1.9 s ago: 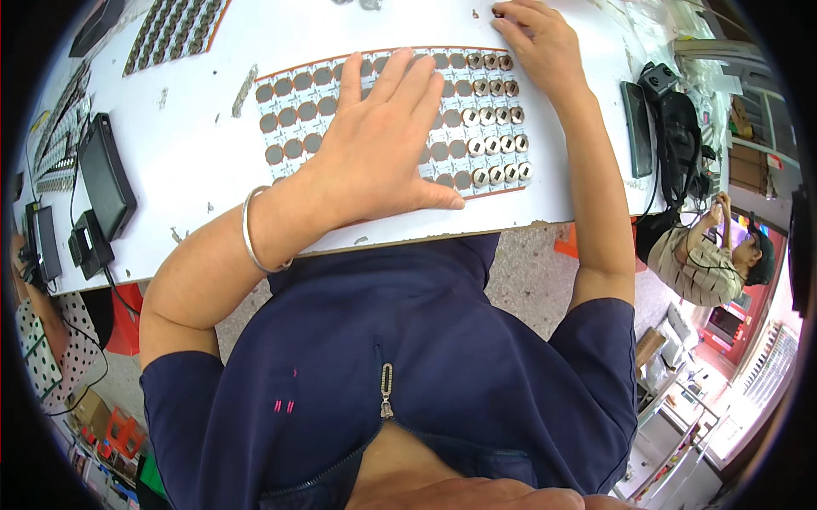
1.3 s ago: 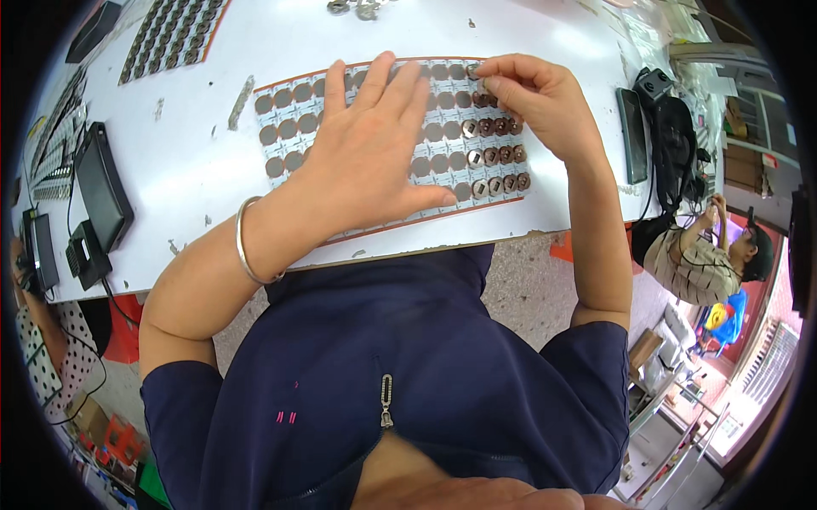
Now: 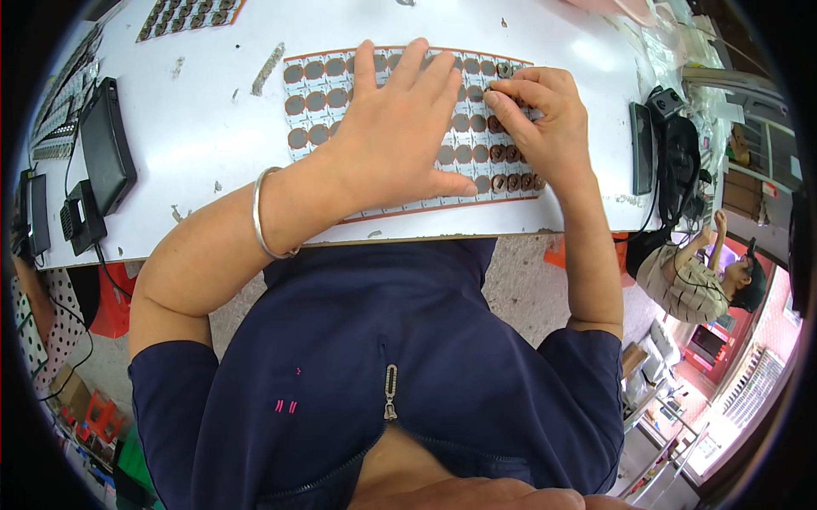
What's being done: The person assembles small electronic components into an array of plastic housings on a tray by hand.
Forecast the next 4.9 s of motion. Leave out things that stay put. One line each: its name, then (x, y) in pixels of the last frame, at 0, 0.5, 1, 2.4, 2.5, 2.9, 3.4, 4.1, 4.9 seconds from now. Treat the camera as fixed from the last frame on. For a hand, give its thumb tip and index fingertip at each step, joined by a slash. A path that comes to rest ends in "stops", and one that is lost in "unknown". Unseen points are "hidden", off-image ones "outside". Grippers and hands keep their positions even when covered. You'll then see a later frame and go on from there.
small round metal component: hidden outside (551, 34) (488, 66) stops
small round metal component: hidden hidden hidden hidden hidden outside (480, 67) (476, 69) (473, 64)
left hand: (460, 179)/(449, 70) (464, 188)/(452, 80) (460, 185)/(451, 76) (464, 183)/(452, 74) (462, 184)/(450, 75) (462, 185)/(451, 81) (453, 163)/(429, 58) stops
right hand: (495, 95)/(500, 83) (524, 1)/outside (558, 27)/(556, 17) (492, 72)/(499, 63) (496, 53)/(501, 42) outside (489, 63)/(483, 60) (482, 67)/(485, 61) outside

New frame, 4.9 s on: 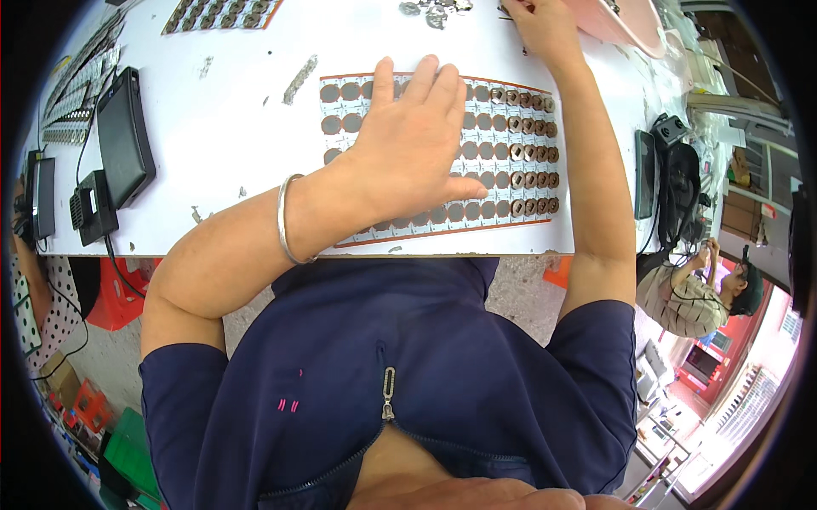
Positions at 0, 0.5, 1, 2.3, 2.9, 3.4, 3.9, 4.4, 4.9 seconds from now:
small round metal component: hidden (499, 16) (518, 111) hidden (504, 130) stops
small round metal component: hidden hidden hidden hidden (497, 49) (528, 143) (502, 143) (500, 140) (503, 160)
left hand: (472, 182)/(453, 82) (470, 180)/(452, 80) (468, 181)/(451, 78) (467, 176)/(443, 76) (472, 176)/(448, 76) (462, 168)/(446, 69) unknown
right hand: (510, 1)/outside (507, 13)/(503, 16) (518, 110)/(507, 105) (474, 83)/(469, 59) (507, 46)/(506, 43) (538, 143)/(524, 134) (505, 137)/(501, 132) (502, 145)/(506, 131) (439, 11)/outside

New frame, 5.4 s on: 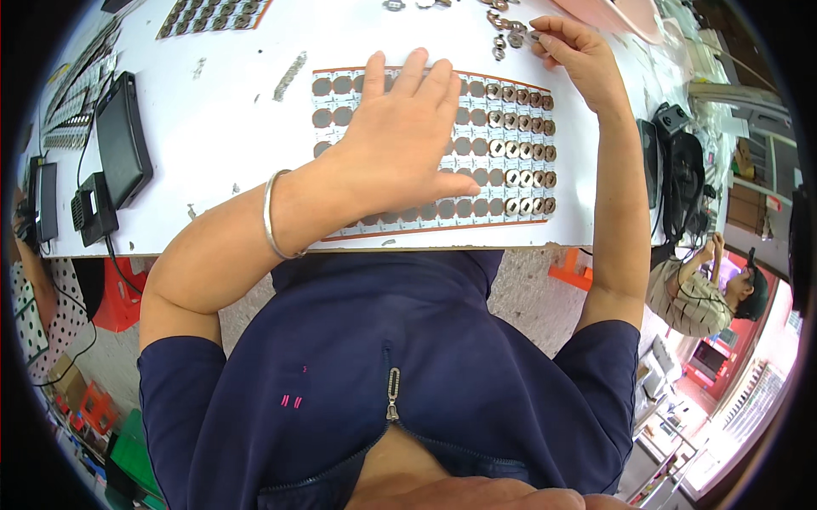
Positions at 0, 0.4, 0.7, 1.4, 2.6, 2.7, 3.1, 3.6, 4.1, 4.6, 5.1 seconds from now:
small round metal component: (534, 36) (546, 62) (544, 58) (521, 57) (502, 181) stops
small round metal component: hidden hidden hidden hidden hidden hidden hidden hidden (538, 51) (565, 79) (514, 66)
right hand: (541, 37)/(532, 27) (572, 63)/(566, 53) (547, 67)/(544, 52) (535, 64)/(527, 54) (515, 179)/(508, 176) (511, 180)/(504, 177) (505, 183)/(513, 173) (522, 146)/(525, 136) (548, 48)/(547, 43) (575, 76)/(571, 78) (533, 64)/(516, 57)

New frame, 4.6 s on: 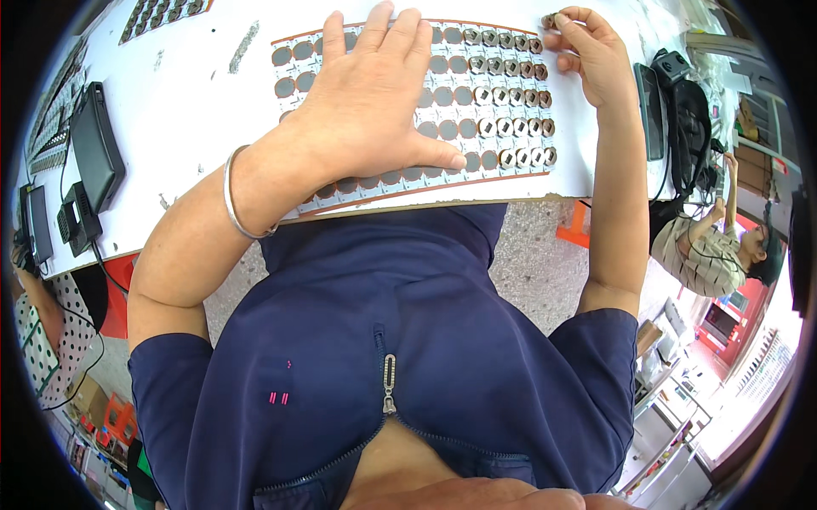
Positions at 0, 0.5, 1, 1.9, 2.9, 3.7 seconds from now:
small round metal component: (550, 22) (485, 2) (464, 14) (553, 132) (493, 156) (492, 157)
left hand: (446, 142)/(413, 20) (454, 20)/(447, 23) (425, 6)/(434, 33) (452, 140)/(468, 68) (453, 181)/(459, 86) (447, 177)/(464, 87)
right hand: (560, 18)/(557, 21) outside (475, 18)/(476, 14) (564, 142)/(559, 125) (494, 160)/(499, 141) (499, 159)/(503, 135)

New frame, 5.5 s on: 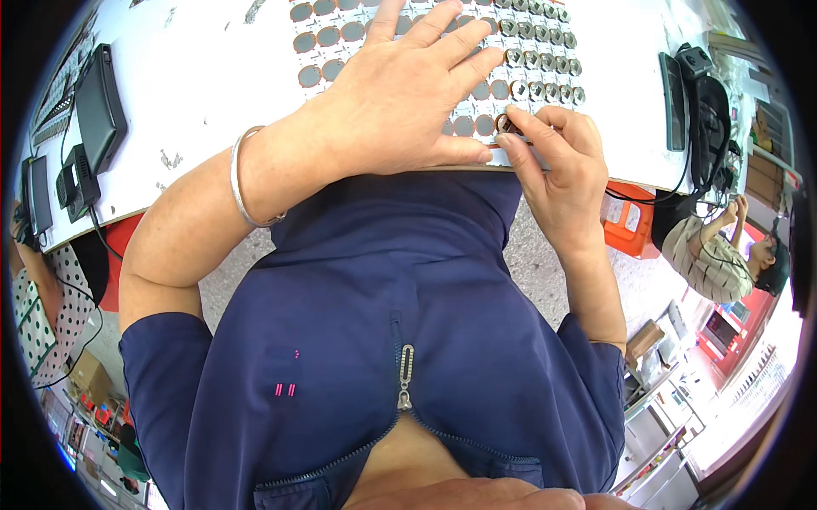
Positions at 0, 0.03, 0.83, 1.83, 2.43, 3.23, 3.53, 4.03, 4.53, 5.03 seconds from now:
small round metal component: hidden hidden outside outside (506, 82) stops
left hand: (478, 146)/(490, 50) (478, 146)/(490, 50) (459, 154)/(492, 58) (454, 153)/(490, 56) (456, 132)/(475, 24) (472, 127)/(467, 24) (464, 128)/(471, 24) (466, 129)/(473, 25) (459, 143)/(464, 30) (462, 140)/(467, 30)
right hand: (506, 136)/(511, 113) (505, 138)/(511, 113) outside outside (516, 79)/(511, 71) (506, 92)/(511, 74) (499, 100)/(506, 79) (520, 86)/(527, 54) outside outside

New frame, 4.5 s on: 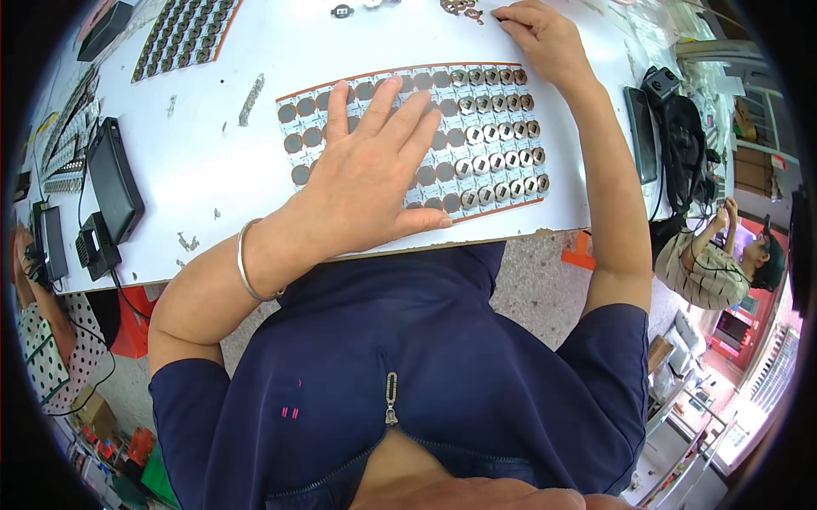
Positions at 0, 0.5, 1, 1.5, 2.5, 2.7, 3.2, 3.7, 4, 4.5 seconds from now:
small round metal component: (498, 15) (542, 22) (531, 44) (460, 131) stops
small round metal component: hidden hidden hidden hidden hidden hidden (487, 19) (488, 18) (476, 98) (456, 103)
right hand: (508, 25)/(502, 15) (543, 33)/(540, 32) (545, 55)/(539, 43) (468, 124)/(465, 114) (461, 143)/(467, 127) (496, 62)/(493, 47) (500, 20)/(492, 15) (494, 17)/(489, 8) (483, 74)/(474, 69) (457, 97)/(456, 84)

